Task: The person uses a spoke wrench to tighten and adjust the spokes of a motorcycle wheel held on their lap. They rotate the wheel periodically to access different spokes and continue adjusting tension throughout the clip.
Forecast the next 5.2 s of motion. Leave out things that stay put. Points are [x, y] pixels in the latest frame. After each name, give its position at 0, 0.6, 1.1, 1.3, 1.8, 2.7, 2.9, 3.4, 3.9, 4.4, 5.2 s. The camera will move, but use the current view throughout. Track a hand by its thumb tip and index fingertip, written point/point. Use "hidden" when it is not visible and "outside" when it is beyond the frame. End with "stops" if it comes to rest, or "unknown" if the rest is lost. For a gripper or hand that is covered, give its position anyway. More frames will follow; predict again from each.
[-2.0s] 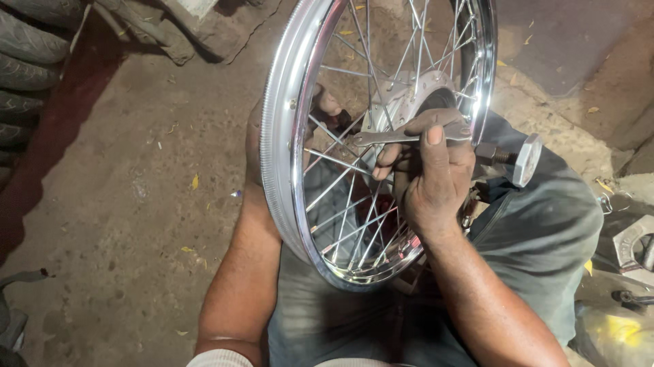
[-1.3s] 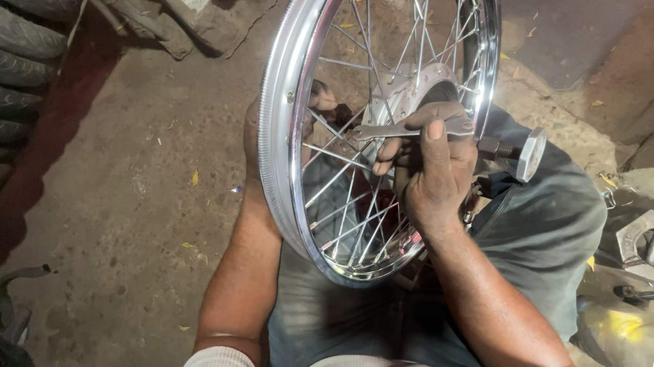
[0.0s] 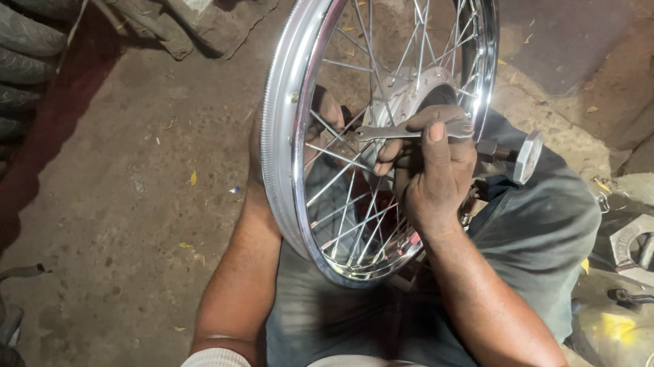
chrome spoked motorcycle wheel: [384, 110] [372, 121] [379, 131] [379, 129] [377, 133] [380, 130] [379, 132] [373, 128] [381, 129] [381, 131] [377, 126]
flat metal spoke wrench: [414, 131] [371, 182] [350, 187] [333, 203] [335, 151] [337, 193] [354, 153] [332, 205] [372, 137] [335, 214] [360, 123]
left hand: [274, 99]/[315, 88] [263, 147]/[340, 101] [272, 142]/[345, 124] [271, 150]/[328, 148] [294, 153]/[324, 148] [293, 142]/[327, 151] [294, 146]/[333, 134] [287, 142]/[331, 149] [296, 151]/[336, 145] [293, 153]/[330, 160] [297, 151]/[341, 129]
right hand: [440, 126]/[415, 128] [386, 193]/[385, 173] [330, 192]/[334, 177] [306, 238]/[322, 186] [352, 155]/[333, 161] [350, 242]/[340, 194] [403, 125]/[341, 137] [327, 263]/[323, 208] [431, 101]/[365, 127] [323, 277]/[324, 210] [409, 64]/[357, 114]

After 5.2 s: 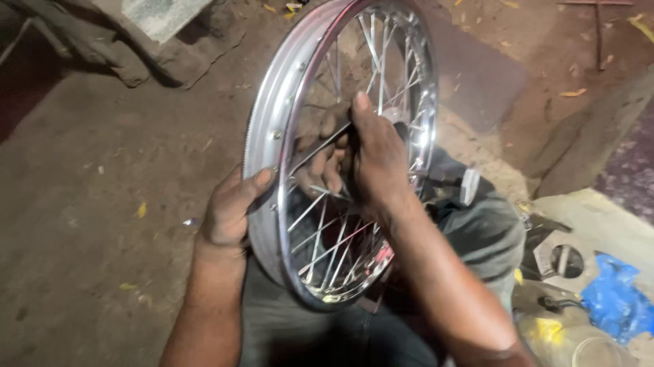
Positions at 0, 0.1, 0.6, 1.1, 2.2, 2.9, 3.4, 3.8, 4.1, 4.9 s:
chrome spoked motorcycle wheel: [342, 145] [342, 133] [344, 132] [347, 133] [352, 137] [350, 136] [350, 136] [351, 136] [349, 137] [357, 133]
flat metal spoke wrench: [327, 143] [329, 146] [329, 138] [383, 151] [377, 164] [374, 162] [374, 162] [375, 161] [373, 158] [350, 168]
left hand: [271, 167]/[309, 148] [262, 166]/[319, 142] [261, 174]/[300, 174] [230, 115]/[290, 102] [289, 122]/[305, 94] [268, 120]/[299, 86] [264, 116]/[297, 83] [250, 123]/[278, 87] [257, 125]/[278, 81] [245, 135]/[283, 114]
right hand: [367, 93]/[324, 135] [388, 114]/[346, 137] [369, 94]/[329, 125] [443, 128]/[401, 145] [431, 134]/[390, 158] [428, 134]/[388, 160] [429, 134]/[388, 160] [431, 133]/[389, 158] [429, 134]/[386, 155] [402, 177]/[360, 167]

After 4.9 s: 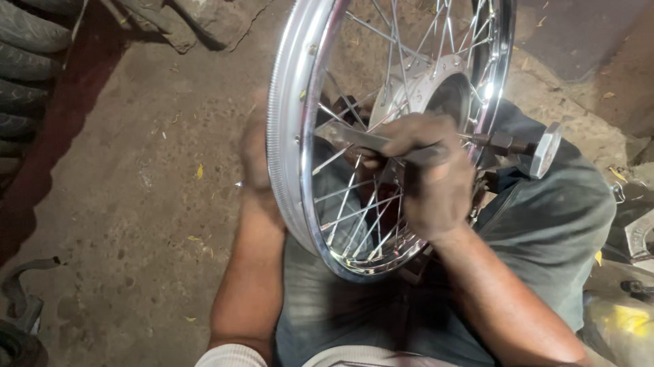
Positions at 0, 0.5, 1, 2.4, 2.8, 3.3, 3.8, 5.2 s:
chrome spoked motorcycle wheel: [392, 102] [380, 102] [378, 117] [375, 120] [376, 127] [385, 126] [380, 123] [385, 128]
flat metal spoke wrench: [382, 144] [342, 166] [344, 178] [335, 78] [369, 130] [369, 114] [346, 191] [355, 185]
left hand: [267, 109]/[309, 84] [283, 131]/[305, 124] [285, 126]/[315, 119] [292, 118]/[327, 111] [294, 123]/[319, 117] [299, 127]/[319, 115] [291, 122]/[314, 112] [299, 124]/[318, 122]
right hand: [443, 155]/[395, 142] [366, 208]/[347, 172] [355, 213]/[339, 171] [342, 12]/[338, 46] [353, 120]/[366, 112] [373, 97]/[391, 72] [332, 194]/[351, 196] [344, 178]/[364, 188]

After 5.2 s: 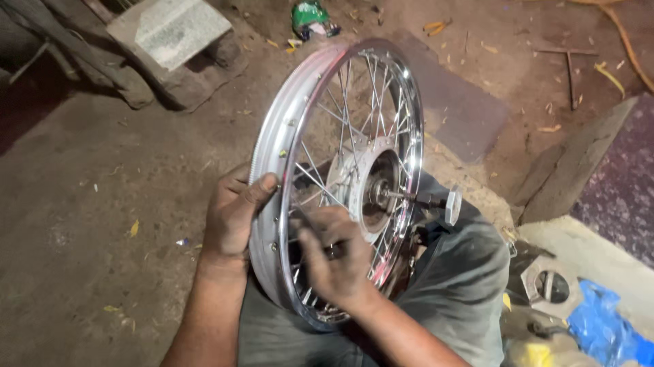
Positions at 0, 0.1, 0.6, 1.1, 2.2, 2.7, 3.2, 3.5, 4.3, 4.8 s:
chrome spoked motorcycle wheel: [338, 183] [341, 173] [333, 172] [340, 173] [338, 171] [338, 170] [337, 169] [338, 170] [337, 178] [333, 182]
flat metal spoke wrench: [316, 230] [311, 231] [350, 188] [370, 196] [376, 194] [374, 193] [372, 193] [372, 193] [359, 179] [340, 177]
left hand: [268, 180]/[283, 178] [267, 175]/[280, 175] [256, 178]/[272, 178] [255, 120]/[289, 118] [287, 129]/[299, 129] [291, 134]/[301, 135] [292, 132]/[301, 136] [294, 132]/[303, 135] [257, 148]/[290, 142] [272, 143]/[301, 145]
right hand: [306, 224]/[324, 232] [298, 233]/[313, 241] [358, 184]/[370, 177] [388, 186]/[393, 182] [388, 183]/[391, 180] [387, 181]/[392, 178] [385, 181]/[388, 176] [384, 181]/[385, 173] [371, 174]/[363, 170] [353, 168]/[346, 166]

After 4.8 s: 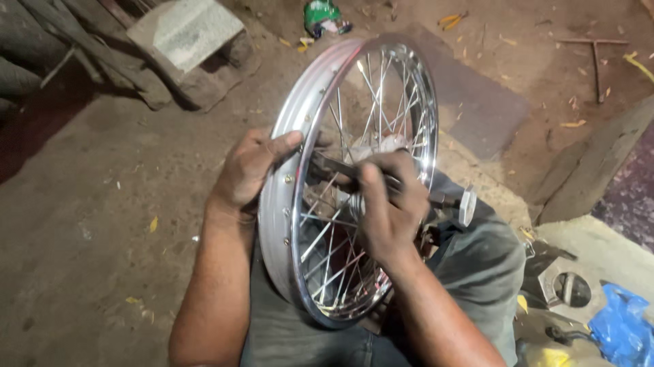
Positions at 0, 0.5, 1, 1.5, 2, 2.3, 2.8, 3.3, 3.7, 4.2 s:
flat metal spoke wrench: [358, 173] [321, 200] [337, 187] [348, 141] [327, 203] [346, 136] [329, 200] [369, 165] [354, 183] [355, 152]
right hand: [371, 165]/[363, 164] [304, 217]/[314, 204] [327, 195]/[333, 180] [372, 110]/[348, 117] [316, 229]/[324, 206] [374, 111]/[350, 133] [325, 205]/[321, 192] [372, 168]/[360, 166] [347, 180]/[337, 174] [379, 128]/[346, 135]

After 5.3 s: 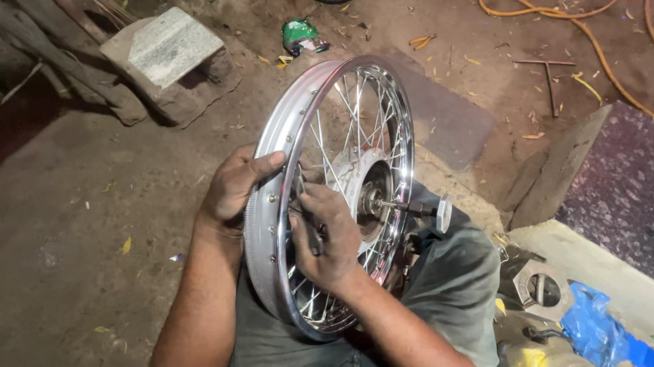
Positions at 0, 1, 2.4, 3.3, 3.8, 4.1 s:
flat metal spoke wrench: [309, 206] [315, 210] [351, 206] [342, 208] stops
left hand: [277, 156]/[297, 164] [274, 153]/[294, 164] [288, 150]/[309, 128] [275, 147]/[286, 124] [294, 145]/[296, 127] [298, 146]/[297, 136]
right hand: [298, 215]/[308, 199] [303, 193]/[304, 178] [355, 201]/[352, 200] [341, 201]/[341, 202] stops

